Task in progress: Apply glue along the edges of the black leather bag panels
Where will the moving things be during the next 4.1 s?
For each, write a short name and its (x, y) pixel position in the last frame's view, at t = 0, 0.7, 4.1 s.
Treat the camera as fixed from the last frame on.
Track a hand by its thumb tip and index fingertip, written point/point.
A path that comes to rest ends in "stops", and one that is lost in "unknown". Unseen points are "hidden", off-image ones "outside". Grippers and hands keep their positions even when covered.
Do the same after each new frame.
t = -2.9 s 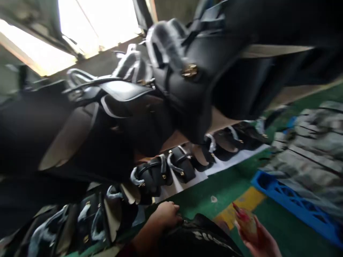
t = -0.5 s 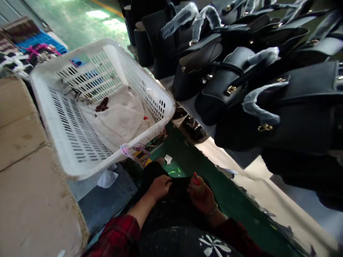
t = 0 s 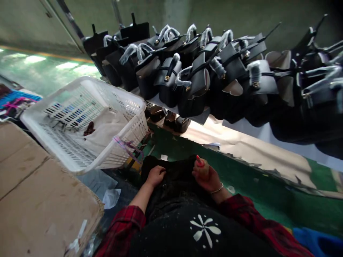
glue bottle with red nozzle: (201, 168) (197, 171) (173, 162)
left hand: (165, 173)/(166, 171) (125, 139)/(122, 133) unknown
right hand: (203, 163)/(197, 162) (205, 166)/(195, 165) (178, 155)/(169, 159)

